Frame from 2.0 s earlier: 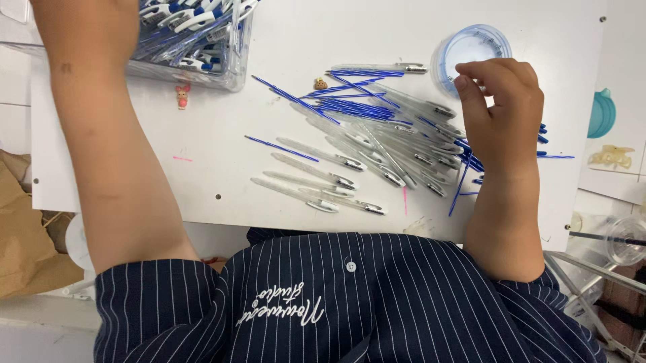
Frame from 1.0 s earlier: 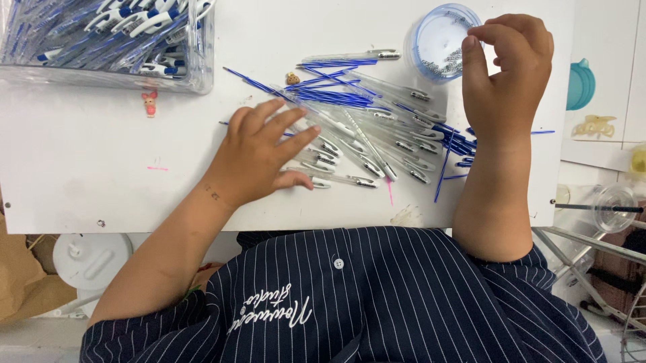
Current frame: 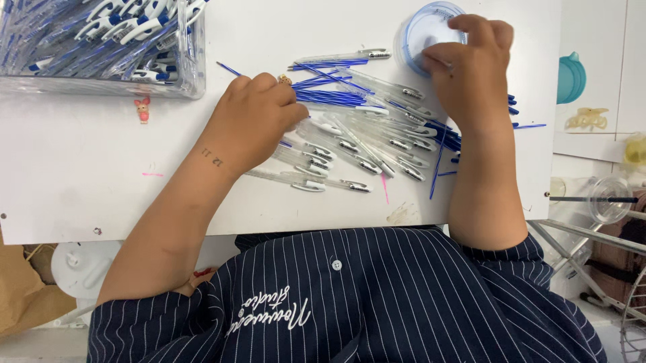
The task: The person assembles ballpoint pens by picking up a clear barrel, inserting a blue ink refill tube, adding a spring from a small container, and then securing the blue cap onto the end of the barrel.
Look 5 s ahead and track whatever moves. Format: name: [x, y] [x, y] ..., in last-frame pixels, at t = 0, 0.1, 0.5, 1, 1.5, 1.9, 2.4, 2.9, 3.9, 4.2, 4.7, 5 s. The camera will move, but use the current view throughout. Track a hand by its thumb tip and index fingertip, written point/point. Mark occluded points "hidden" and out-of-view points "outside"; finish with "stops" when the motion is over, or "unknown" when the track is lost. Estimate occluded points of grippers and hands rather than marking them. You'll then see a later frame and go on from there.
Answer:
clear pen barrel with white clip: [317, 123] [317, 123] [317, 124] [306, 127] [333, 69] [333, 69] [337, 75] [343, 90] [330, 68] [330, 65] [325, 61] [321, 58]
thin blue ink refill: hidden hidden hidden hidden hidden hidden hidden hidden hidden hidden [346, 83] [412, 45]
small metal spring: hidden hidden hidden hidden hidden [428, 36] [438, 30] [385, 80] hidden hidden hidden hidden
left hand: [269, 116]/[290, 121] [268, 116]/[286, 123] [289, 116]/[291, 121] [291, 123]/[288, 122] [317, 83]/[312, 78] [315, 81]/[311, 81] [319, 85]/[318, 83] [328, 97]/[332, 91] [313, 76]/[315, 75] [312, 76]/[312, 74] [311, 75]/[311, 68] [302, 70]/[306, 69]
right hand: [432, 55]/[428, 50] [426, 56]/[422, 53] [428, 55]/[429, 53] [417, 59]/[412, 57] [419, 62]/[412, 56] [435, 43]/[425, 38] [446, 37]/[438, 32] [399, 76]/[396, 75] [360, 88]/[352, 88] [355, 94]/[355, 93] [381, 75]/[377, 74] [468, 40]/[456, 41]

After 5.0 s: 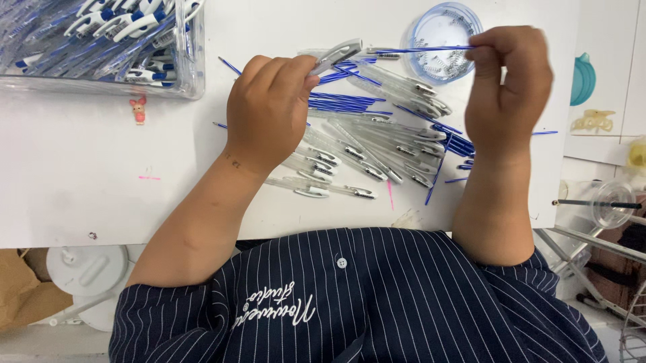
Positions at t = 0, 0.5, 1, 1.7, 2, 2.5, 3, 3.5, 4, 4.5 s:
clear pen barrel with white clip: [327, 61] [343, 80] [334, 69] [340, 69] [346, 75] [350, 92] [352, 90] [350, 87] [353, 91] [354, 97]
thin blue ink refill: [424, 48] [416, 64] [334, 70] [338, 72] [344, 78] [344, 93] [345, 93] [344, 91] [348, 94] [349, 100]
dark blue pen cap plunger: [495, 87] [495, 87] [495, 87] [480, 77] [465, 51] [404, 79] [399, 85] [398, 76] [380, 86] [379, 96]
left hand: [306, 73]/[311, 72] [317, 86]/[325, 83] [320, 84]/[321, 77] [322, 83]/[321, 81] [326, 89]/[329, 84] [332, 99]/[338, 90] [326, 99]/[338, 92] [328, 98]/[337, 87] [330, 102]/[340, 92] [335, 105]/[345, 98]
right hand: [484, 45]/[472, 45] [472, 44]/[460, 51] [499, 45]/[500, 36] [488, 74]/[483, 70] [476, 51]/[471, 47] [409, 78]/[412, 67] [401, 86]/[396, 78] [428, 60]/[421, 73] [398, 86]/[394, 79] [394, 69]/[388, 108]

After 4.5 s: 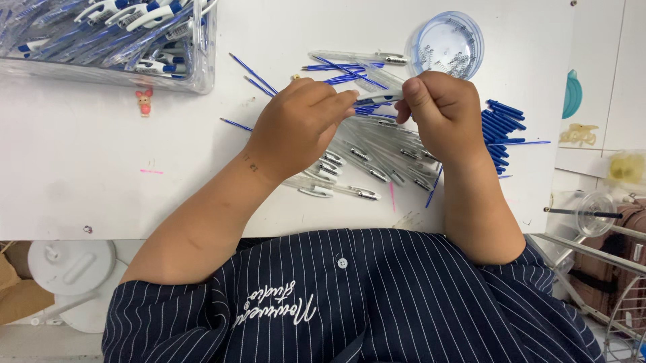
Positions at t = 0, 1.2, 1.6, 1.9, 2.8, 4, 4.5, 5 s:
clear pen barrel with white clip: [299, 187] [299, 187] [299, 187] [310, 182] [317, 178] [358, 91] [361, 96] [345, 62]
left hand: [347, 106]/[357, 99] [171, 52]/[183, 63] [297, 183]/[303, 152] [308, 178]/[307, 158] [295, 166]/[304, 171] [335, 92]/[346, 89] [340, 97]/[350, 93] [318, 75]/[331, 60]
right hand: [406, 74]/[397, 111] [423, 65]/[417, 71] [441, 60]/[436, 65] [537, 32]/[527, 38] [453, 45]/[452, 44] [397, 84]/[403, 83] [389, 87]/[389, 92] [373, 98]/[366, 96]

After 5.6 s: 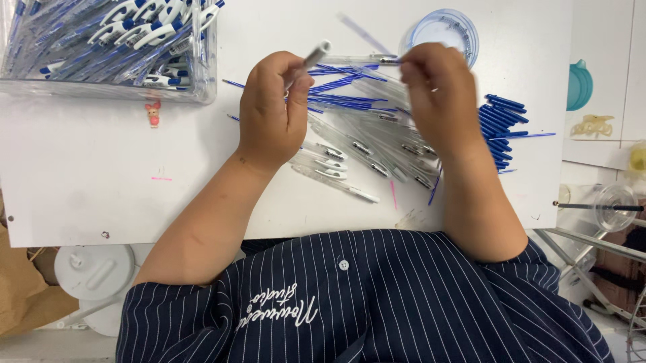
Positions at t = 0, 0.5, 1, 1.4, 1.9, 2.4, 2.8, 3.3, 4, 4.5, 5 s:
clear pen barrel with white clip: [307, 63] [321, 67] [321, 62] [320, 67] [324, 68] [339, 80] [344, 86] [345, 93] [346, 93] [347, 93] [351, 103]
thin blue ink refill: [371, 39] [404, 55] [319, 64] [313, 71] [317, 73] [333, 83] [337, 89] [336, 96] [338, 96] [340, 96] [346, 104]
dark blue pen cap plunger: [505, 101] [502, 100] [500, 100] [498, 100] [488, 72] [426, 67] [397, 79] [388, 89] [386, 87] [396, 86] [379, 102]
left hand: [301, 79]/[297, 64] [306, 74]/[308, 66] [312, 76]/[314, 60] [306, 75]/[309, 62] [314, 76]/[315, 63] [327, 89]/[331, 76] [332, 93]/[334, 81] [333, 96]/[336, 88] [334, 97]/[336, 89] [331, 95]/[336, 89] [332, 97]/[335, 99]
right hand: [410, 67]/[402, 67] [460, 47]/[451, 52] [463, 52]/[487, 10] [499, 89]/[500, 88] [501, 79]/[495, 71] [442, 66]/[444, 61] [413, 77]/[415, 78] [389, 85]/[389, 87] [391, 80]/[390, 85] [394, 87]/[394, 85] [388, 83]/[386, 122]

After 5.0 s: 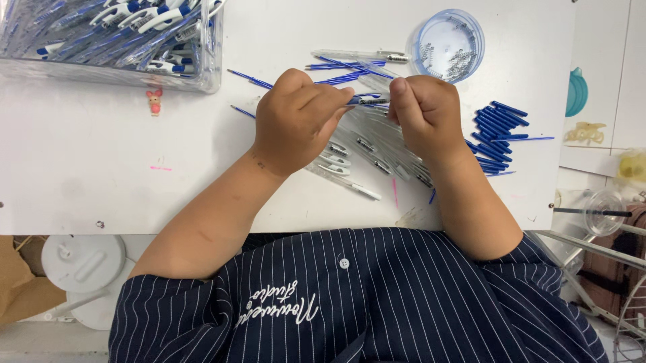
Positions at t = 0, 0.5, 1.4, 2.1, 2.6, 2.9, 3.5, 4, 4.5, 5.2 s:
clear pen barrel with white clip: [359, 100] [353, 80] hidden hidden hidden hidden hidden hidden hidden hidden
clear pen barrel with white clip: [335, 147] [335, 147] [335, 147] [328, 149] [362, 75] [360, 77] [347, 64] [338, 62] [353, 84] [341, 63]
thin blue ink refill: [354, 101] [347, 83] hidden hidden hidden hidden hidden hidden hidden hidden
thin blue ink refill: hidden hidden hidden hidden hidden hidden hidden [424, 59] [372, 84] [330, 67]
dark blue pen cap plunger: [387, 100] [386, 78] hidden hidden hidden hidden hidden hidden hidden hidden
small metal spring: hidden hidden hidden hidden [430, 50] [398, 60] hidden hidden hidden hidden
left hand: [340, 93]/[345, 95] [332, 79]/[337, 73] [308, 138]/[314, 122] [311, 142]/[314, 140] [331, 83]/[346, 71] [330, 84]/[345, 73] [325, 71]/[328, 64] [320, 69]/[320, 64] [335, 91]/[336, 82] [325, 75]/[321, 69]
right hand: [398, 80]/[393, 120] [454, 56]/[398, 64] [524, 29]/[514, 34] [433, 57]/[433, 44] [432, 53]/[438, 51] [403, 61]/[407, 65] [372, 93]/[370, 94] [444, 65]/[439, 61] [406, 78]/[404, 71] [421, 81]/[421, 75]

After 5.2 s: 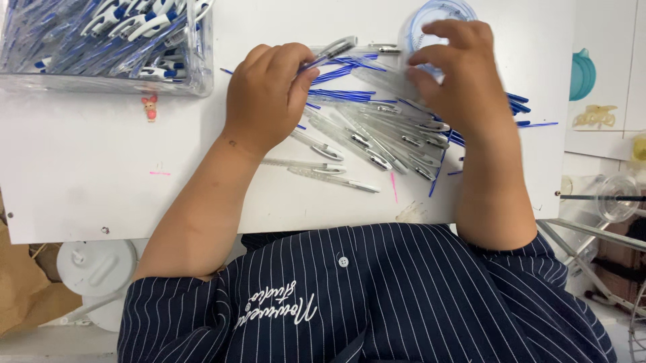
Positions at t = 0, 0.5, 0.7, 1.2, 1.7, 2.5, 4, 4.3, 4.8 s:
clear pen barrel with white clip: [323, 55] [323, 57] [325, 58] [322, 55] [337, 70] [346, 81] [313, 48] [146, 18] hidden
thin blue ink refill: [316, 61] [315, 61] [317, 61] [313, 60] [328, 74] [340, 84] hidden hidden hidden
dark blue pen cap plunger: [516, 97] [506, 94] [506, 90] [494, 50] [410, 56] [391, 77] [340, 48] [175, 11] hidden
left hand: [312, 69]/[307, 64] [307, 69]/[303, 64] [306, 67]/[303, 65] [303, 64]/[302, 64] [319, 76]/[317, 74] [331, 86]/[326, 88] [291, 52]/[299, 33] [128, 44]/[136, 15] [222, 75]/[248, 64]
right hand: [413, 70]/[412, 64] [519, 90]/[516, 86] [520, 91]/[514, 89] [514, 57]/[507, 62] [433, 59]/[431, 49] [387, 79]/[389, 73] [443, 47]/[430, 24] [463, 30]/[451, 35] [461, 32]/[454, 35]

